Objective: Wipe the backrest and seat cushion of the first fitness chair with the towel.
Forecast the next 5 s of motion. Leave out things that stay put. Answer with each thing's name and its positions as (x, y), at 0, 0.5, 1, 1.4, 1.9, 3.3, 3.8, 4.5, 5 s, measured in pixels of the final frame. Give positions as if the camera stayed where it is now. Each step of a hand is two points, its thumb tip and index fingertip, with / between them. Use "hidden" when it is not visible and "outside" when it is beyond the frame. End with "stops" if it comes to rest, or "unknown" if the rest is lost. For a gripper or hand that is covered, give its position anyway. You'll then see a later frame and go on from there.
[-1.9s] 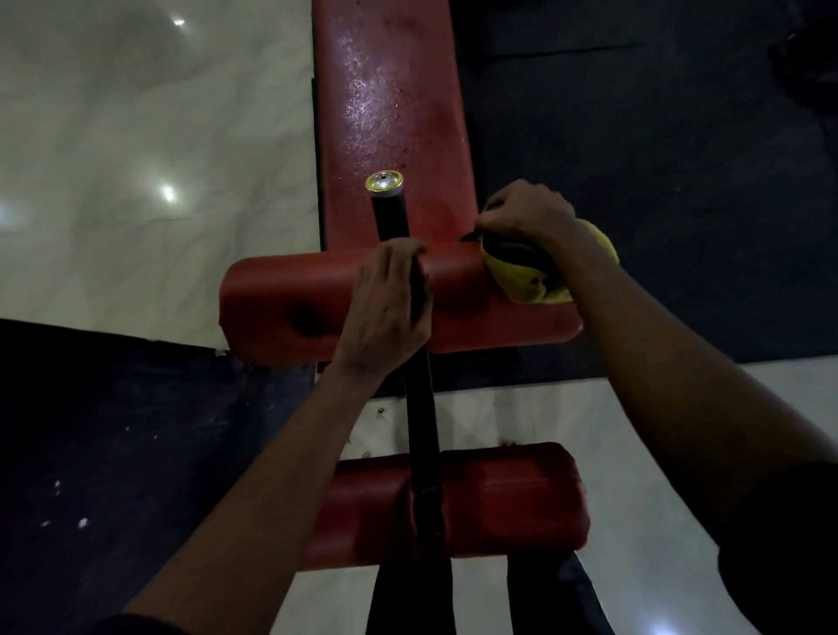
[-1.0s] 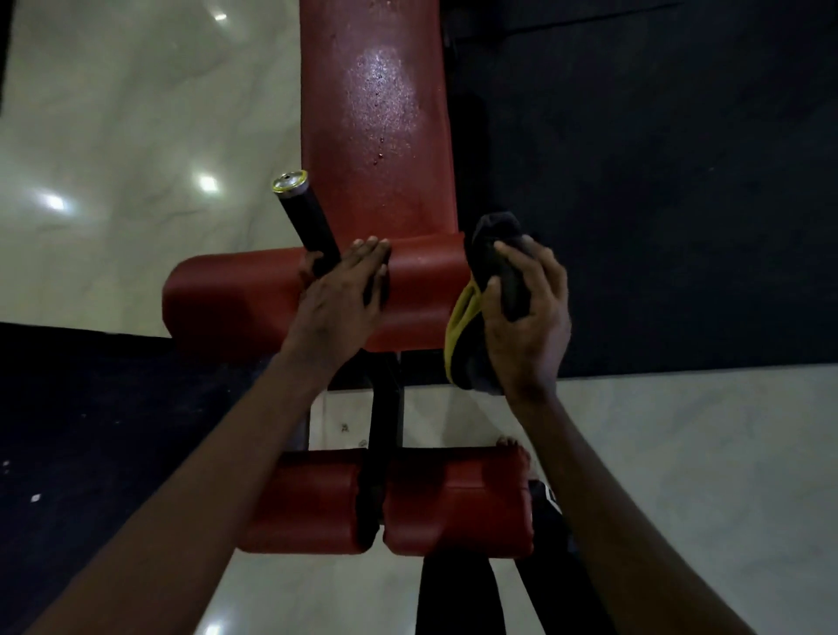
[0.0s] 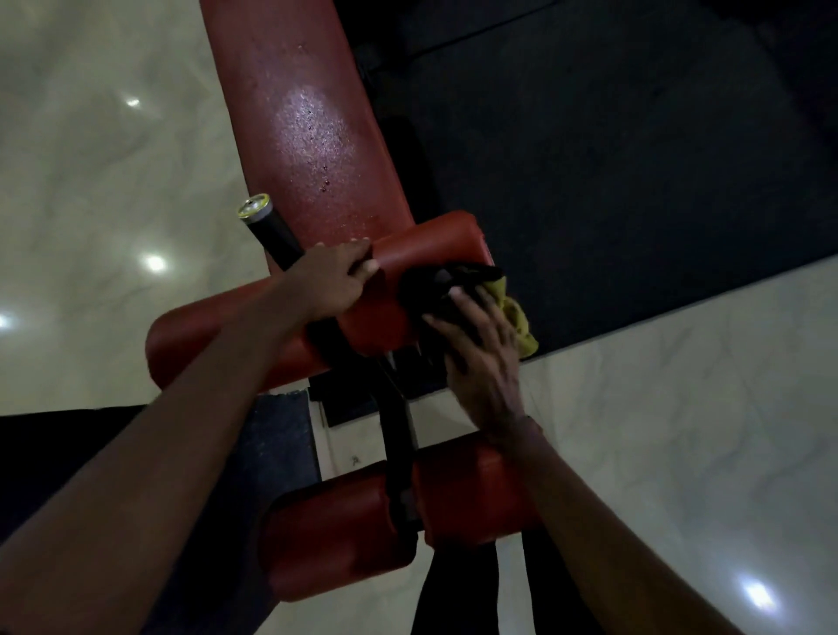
yellow and dark gray towel: (465, 304) (464, 265) (481, 246) (478, 247) (481, 224) (437, 241) (416, 200) (333, 172) (331, 184)
left hand: (371, 259)/(367, 240) (373, 259)/(366, 244) (372, 261)/(363, 238) (368, 261)/(358, 238) (363, 265)/(348, 254) (349, 268)/(340, 263) (368, 222)/(349, 236) (402, 271)/(393, 302) (413, 273)/(410, 302)
right hand: (452, 333)/(432, 309) (441, 209)/(441, 192) (439, 202)/(432, 203) (417, 215)/(425, 209) (421, 211)/(415, 219) (392, 255)/(385, 267) (372, 216)/(369, 222) (337, 197)/(303, 192) (342, 204)/(304, 206)

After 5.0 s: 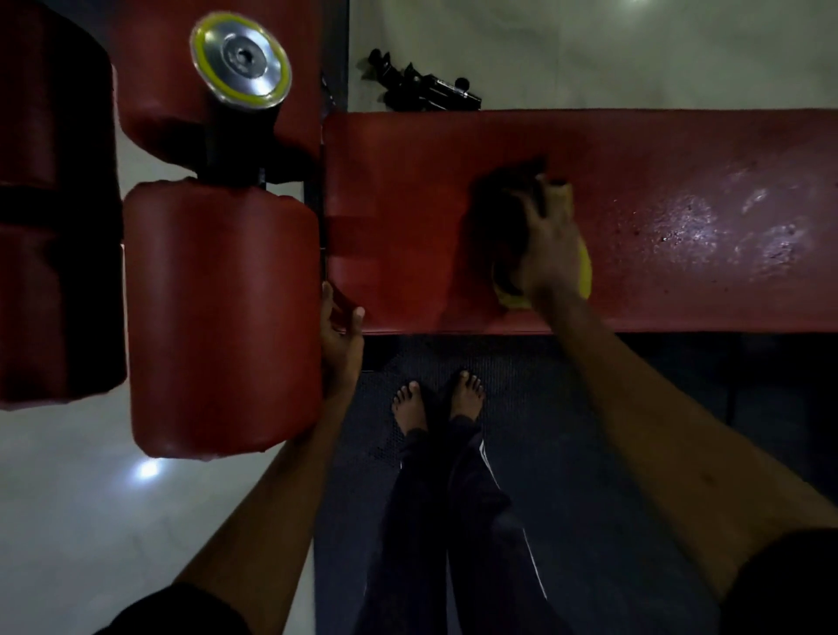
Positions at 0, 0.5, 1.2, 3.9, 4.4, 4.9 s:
yellow and dark gray towel: (537, 240) (484, 279) (499, 203) hidden hidden (449, 180)
right hand: (502, 246)/(517, 189) (469, 294)/(447, 252) (467, 211)/(450, 174) unknown

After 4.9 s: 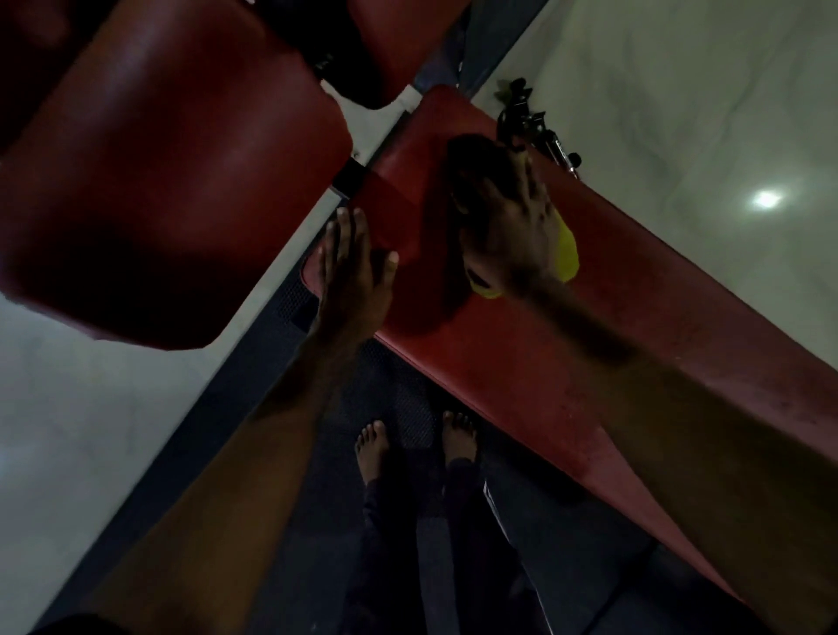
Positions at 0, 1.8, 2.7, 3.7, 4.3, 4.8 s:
yellow and dark gray towel: (508, 216) (543, 153) (541, 161) (617, 240) (565, 298) (586, 331)
left hand: (397, 252)/(352, 210) (432, 187)/(412, 150) (475, 206)/(434, 157) (478, 207)/(436, 153) (428, 265)/(421, 212) (393, 297)/(393, 242)
right hand: (468, 223)/(476, 162) (505, 137)/(502, 112) (488, 121)/(484, 101) (570, 217)/(591, 162) (511, 323)/(516, 263) (533, 334)/(565, 289)

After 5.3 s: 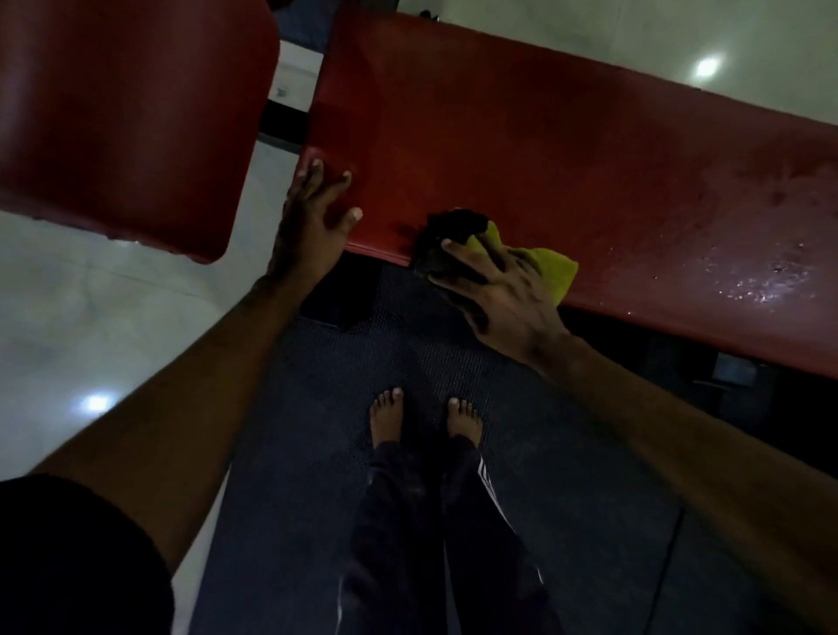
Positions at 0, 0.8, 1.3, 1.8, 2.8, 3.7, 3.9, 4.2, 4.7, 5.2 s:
yellow and dark gray towel: (491, 259) (442, 255) (465, 257) (491, 258) (643, 269) (618, 185) (641, 185) (599, 154) (613, 124) (634, 104)
left hand: (357, 210)/(345, 174) (322, 221)/(336, 181) (349, 229)/(336, 184) (385, 228)/(334, 184) (470, 221)/(441, 152) (471, 173)/(450, 114) (472, 173)/(450, 115) (488, 134)/(469, 86) (492, 93)/(480, 46) (491, 96)/(481, 46)
right hand: (462, 299)/(438, 271) (436, 295)/(391, 270) unknown

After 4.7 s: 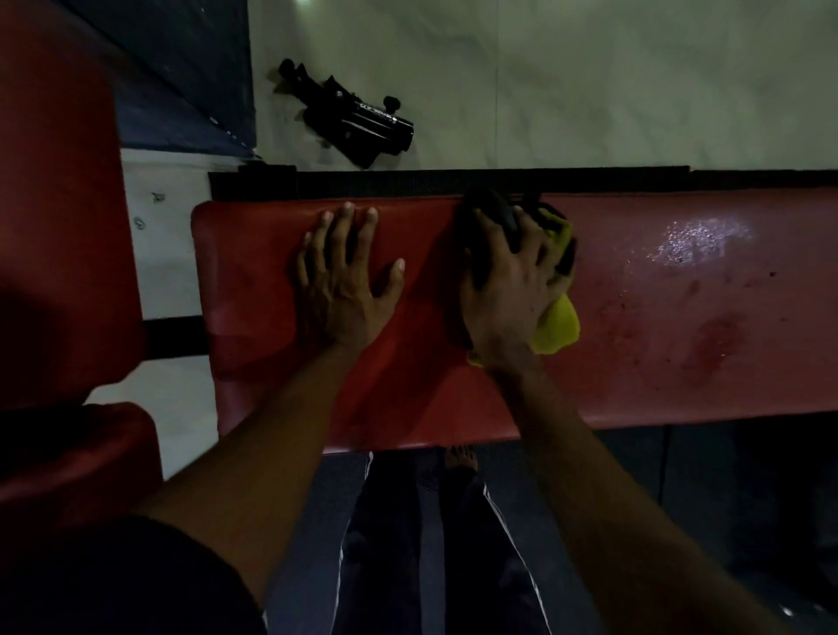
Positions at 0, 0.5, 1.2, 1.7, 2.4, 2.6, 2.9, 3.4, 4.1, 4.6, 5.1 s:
yellow and dark gray towel: (521, 272) (537, 235) (556, 246) (627, 267) (653, 295) (639, 283) (621, 238) (603, 223) (632, 215) (598, 304) (616, 365)
left hand: (390, 261)/(361, 213) (391, 263)/(362, 213) (443, 237)/(436, 194) (455, 241)/(441, 197) (464, 240)/(464, 198) (487, 236)/(488, 192) (493, 239)/(490, 191) (492, 242)/(486, 193) (492, 244)/(486, 195) (493, 242)/(489, 193) (557, 274)/(561, 228)
right hand: (465, 255)/(475, 215) (483, 216)/(494, 184) (516, 241)/(518, 209) (604, 258)/(614, 225) (585, 313)/(648, 272) (562, 284)/(630, 246) (564, 262)/(593, 203) (552, 210)/(566, 175) (593, 220)/(601, 182) (565, 328)/(597, 280) (563, 379)/(606, 338)

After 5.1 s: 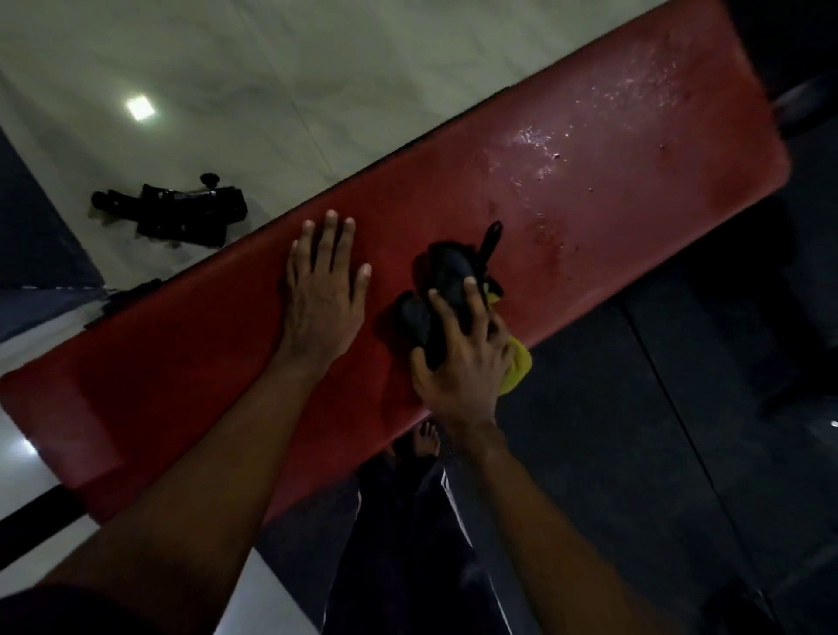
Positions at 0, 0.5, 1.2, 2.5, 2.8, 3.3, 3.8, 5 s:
yellow and dark gray towel: (458, 314) (477, 337) (531, 358) (548, 326) (534, 283) (540, 246) (530, 201) (469, 150)
left hand: (359, 264)/(340, 222) (361, 264)/(337, 221) (424, 259)/(407, 214) (401, 208)/(376, 162) (400, 209)/(376, 163) (399, 214)/(373, 166) (399, 211)/(373, 165) (368, 226)/(342, 180)
right hand: (420, 352)/(437, 294) (471, 367)/(472, 317) (522, 350)/(568, 348) (526, 323)/(556, 285) (510, 295)/(526, 245) (521, 262)/(529, 201) (504, 221)/(509, 159) (417, 136)/(433, 108)

